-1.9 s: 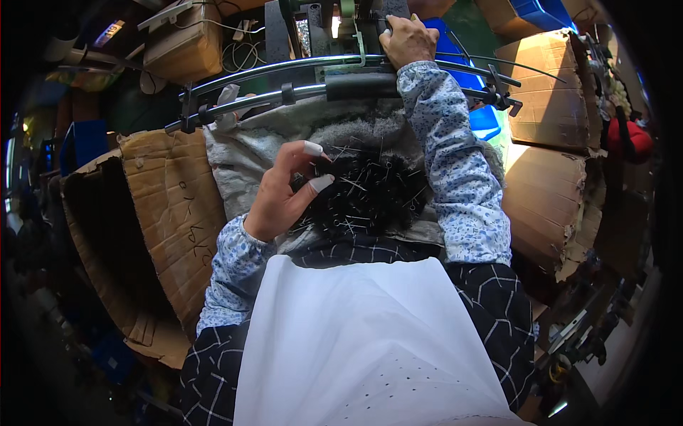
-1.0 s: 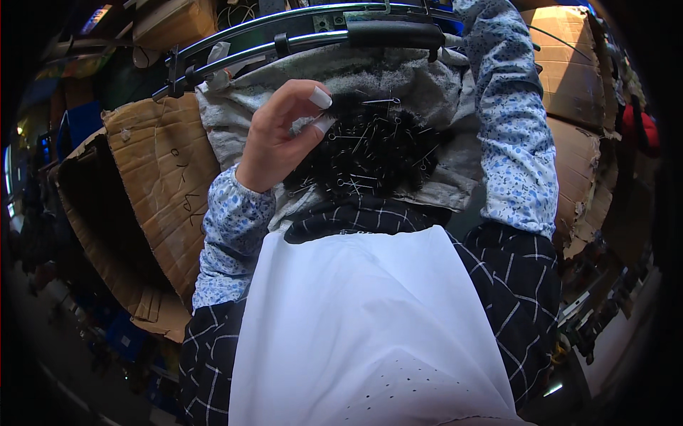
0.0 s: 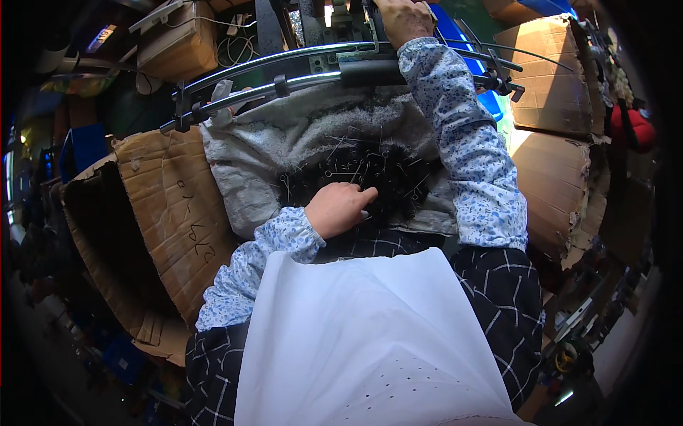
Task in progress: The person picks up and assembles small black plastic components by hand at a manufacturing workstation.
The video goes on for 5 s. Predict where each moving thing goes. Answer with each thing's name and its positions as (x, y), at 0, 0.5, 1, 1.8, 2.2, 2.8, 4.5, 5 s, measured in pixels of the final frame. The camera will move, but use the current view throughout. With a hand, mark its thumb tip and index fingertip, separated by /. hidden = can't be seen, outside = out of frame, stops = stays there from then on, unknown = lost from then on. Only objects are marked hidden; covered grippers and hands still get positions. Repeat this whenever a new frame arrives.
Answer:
small black wire-stem brush: hidden (318, 178) (317, 170) (346, 141) (351, 72) (371, 5) hidden hidden
small black wire-stem brush: hidden hidden hidden hidden hidden hidden (325, 154) (348, 70)
black padded sliding armrest: (378, 73) (377, 74) (325, 80) (385, 74) (382, 74) (380, 74) (394, 73) (388, 73)
left hand: (359, 217)/(364, 199) (323, 192)/(325, 172) (321, 182)/(322, 161) (348, 158)/(352, 135) (349, 126)/(334, 94) (372, 189)/(376, 176) (317, 157)/(316, 141) (358, 140)/(359, 117)
right hand: (381, 7)/(381, 10) (386, 18)/outside (356, 18)/(356, 14) (455, 7)/outside (376, 64)/(362, 49) (382, 8)/(378, 3) (445, 31)/(431, 15) (362, 78)/(349, 51)

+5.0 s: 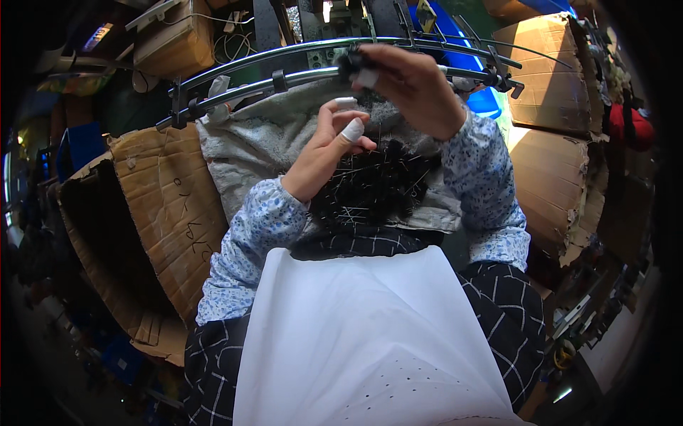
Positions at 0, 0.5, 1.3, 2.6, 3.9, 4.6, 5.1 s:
small black wire-stem brush: (351, 64) (380, 1) (371, 1) hidden hidden hidden hidden
small black wire-stem brush: hidden hidden hidden (365, 90) (380, 3) hidden hidden
small black wire-stem brush: hidden hidden hidden hidden hidden (335, 129) (370, 103)
black padded sliding armrest: (390, 69) (384, 69) (368, 69) (383, 64) (378, 70) stops
left hand: (360, 135)/(360, 112) (383, 187)/(384, 168) (363, 185)/(367, 172) (353, 95)/(350, 86) (381, 183)/(389, 167) (344, 142)/(343, 114) (358, 120)/(364, 95)
right hand: (365, 72)/(353, 44) (390, 7)/(386, 4) (387, 12)/(390, 3) (379, 85)/(371, 78) (394, 13)/(400, 2) (401, 9)/(406, 6) (427, 29)/(420, 14)

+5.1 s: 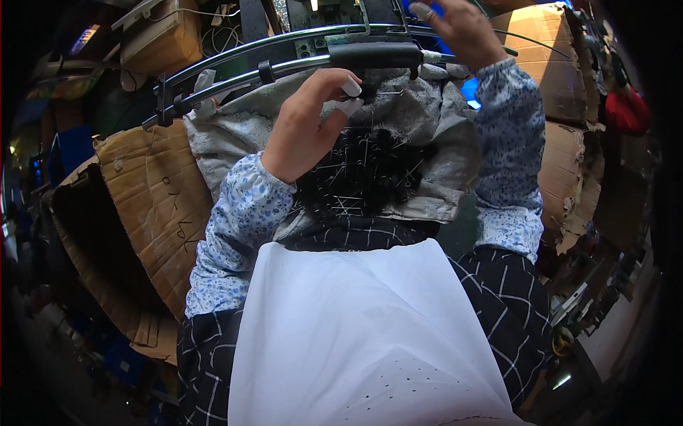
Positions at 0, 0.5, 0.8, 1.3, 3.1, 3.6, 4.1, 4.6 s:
small black wire-stem brush: (365, 92) outside outside outside hidden hidden hidden hidden
small black wire-stem brush: hidden hidden hidden hidden (346, 89) (328, 59) outside outside
left hand: (352, 109)/(358, 84) (373, 191)/(379, 177) (368, 189)/(367, 175) (348, 180)/(356, 149) (332, 107)/(334, 82) (303, 110)/(292, 75) (325, 162)/(330, 142) (318, 165)/(323, 151)
right hand: (425, 15)/(417, 0) outside outside outside outside (346, 57)/(327, 47) outside (388, 0)/outside

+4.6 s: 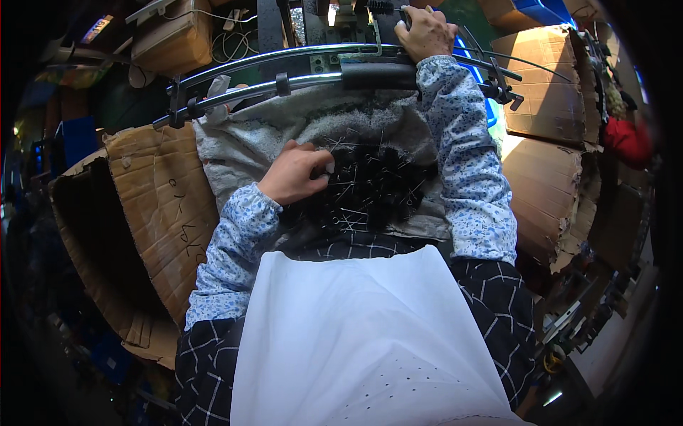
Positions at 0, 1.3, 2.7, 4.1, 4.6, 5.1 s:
small black wire-stem brush: hidden (350, 113) (380, 8) hidden hidden hidden
small black wire-stem brush: hidden hidden hidden (325, 108) (383, 8) (381, 8)
left hand: (322, 181)/(326, 167) (331, 132)/(338, 104) (272, 180)/(285, 166) (313, 118)/(301, 99) (305, 183)/(318, 171) (295, 179)/(310, 162)
right hand: (396, 21)/(400, 6) (408, 37)/(401, 24) (399, 17)/(401, 4) (345, 109)/(335, 93) (400, 12)/(400, 13) (388, 17)/(387, 8)

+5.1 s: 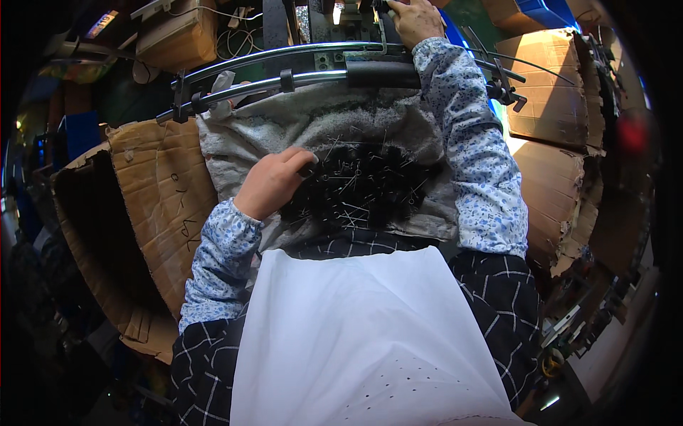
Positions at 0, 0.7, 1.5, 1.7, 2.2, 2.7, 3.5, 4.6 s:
small black wire-stem brush: (307, 169) (289, 130) (334, 111) (340, 102) (382, 6) (384, 6) hidden hidden
small black wire-stem brush: hidden hidden hidden hidden hidden hidden (294, 152) (391, 11)
black padded sliding armrest: (385, 73) (332, 76) (388, 74) (388, 74) (385, 74) (383, 73) (366, 74) (388, 74)
left hand: (295, 175)/(310, 158) (296, 144)/(295, 119) (319, 126)/(322, 104) (321, 117)/(318, 94) (326, 193)/(326, 173) (334, 203)/(338, 180) (290, 163)/(294, 140) (321, 203)/(331, 175)
right hand: (390, 15)/(388, 6) (366, 14)/(368, 13) (443, 25)/(442, 12) (346, 114)/(332, 96) (396, 11)/(391, 7) (396, 18)/(404, 3) (389, 16)/(390, 12) (401, 17)/(394, 6)

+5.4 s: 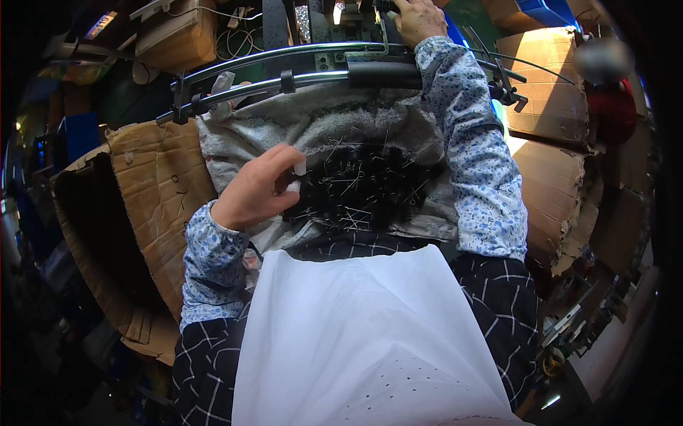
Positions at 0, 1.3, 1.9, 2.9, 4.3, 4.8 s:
small black wire-stem brush: (297, 179) (301, 122) (385, 13) hidden hidden hidden
small black wire-stem brush: hidden hidden hidden (292, 163) (321, 117) (387, 11)
left hand: (291, 195)/(301, 170) (290, 141)/(289, 111) (303, 181)/(307, 152) (285, 180)/(292, 153) (309, 132)/(306, 109) (299, 180)/(304, 161)
right hand: (392, 13)/outside (439, 5)/(435, 2) (394, 30)/(389, 18) (392, 14)/(392, 4) (463, 3)/outside (393, 17)/(393, 12)

